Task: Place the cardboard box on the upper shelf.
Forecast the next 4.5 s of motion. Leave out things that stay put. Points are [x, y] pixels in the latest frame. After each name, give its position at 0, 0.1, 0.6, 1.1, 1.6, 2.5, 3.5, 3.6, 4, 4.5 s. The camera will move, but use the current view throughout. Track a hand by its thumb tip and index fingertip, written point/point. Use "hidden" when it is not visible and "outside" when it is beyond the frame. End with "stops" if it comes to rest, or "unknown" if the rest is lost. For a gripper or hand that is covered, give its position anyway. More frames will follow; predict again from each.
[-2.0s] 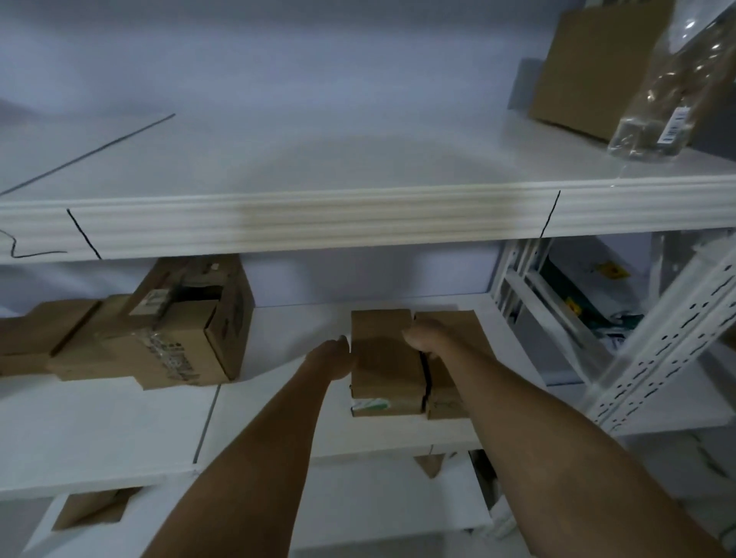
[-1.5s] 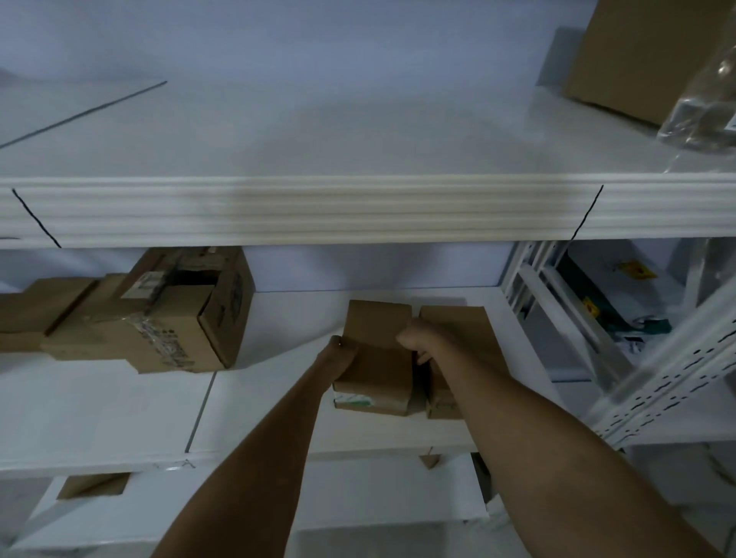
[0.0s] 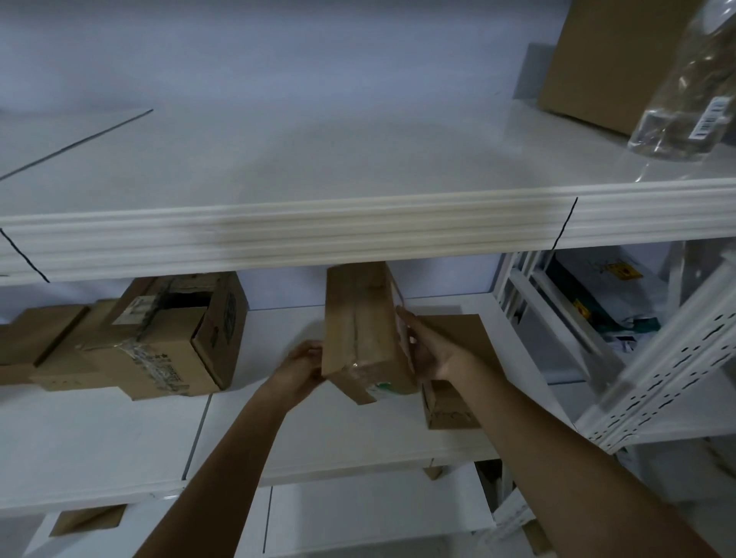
cardboard box with green-striped tape: [366, 331] [371, 332] [359, 339] [363, 339] [372, 348] [159, 496] hidden hidden hidden outside
left hand: [328, 342]/[338, 345] [310, 318]/[330, 337] [334, 344]/[339, 338] [338, 345]/[340, 335] [349, 355]/[348, 343] [95, 531]/[153, 475] unknown
right hand: [390, 313]/[381, 336] [386, 318]/[385, 333] [381, 325]/[384, 320] [388, 325]/[387, 320] [402, 340]/[397, 332] [201, 469]/[222, 426] unknown

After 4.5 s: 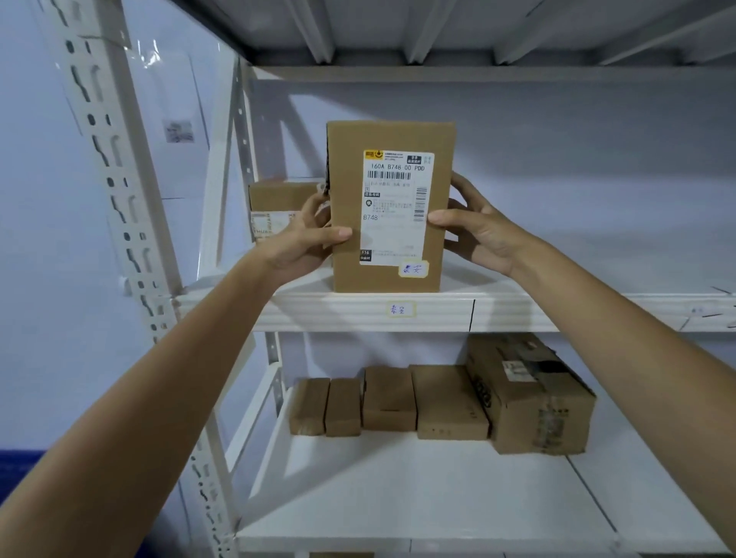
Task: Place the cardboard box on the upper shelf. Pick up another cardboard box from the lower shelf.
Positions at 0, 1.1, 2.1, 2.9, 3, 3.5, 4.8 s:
small brown cardboard box with shipping label: outside outside outside outside outside outside [734, 402]
left hand: [356, 242]/[348, 199] [626, 220]/[601, 187] outside outside outside outside outside
right hand: [424, 224]/[426, 175] [649, 219]/[641, 218] outside outside outside outside outside

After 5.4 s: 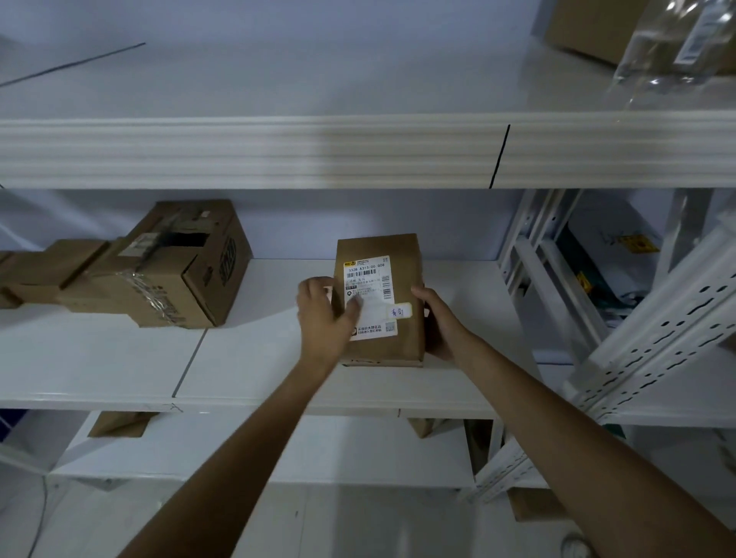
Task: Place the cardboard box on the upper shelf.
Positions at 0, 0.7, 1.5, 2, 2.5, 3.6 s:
small brown cardboard box with shipping label: [379, 300] [375, 306] [336, 347] [37, 463] outside outside
left hand: [359, 297]/[335, 286] [352, 305]/[358, 304] [300, 356]/[304, 345] outside outside outside
right hand: [406, 287]/[395, 295] [410, 302]/[403, 306] [370, 352]/[369, 323] [19, 505]/[104, 425] outside outside

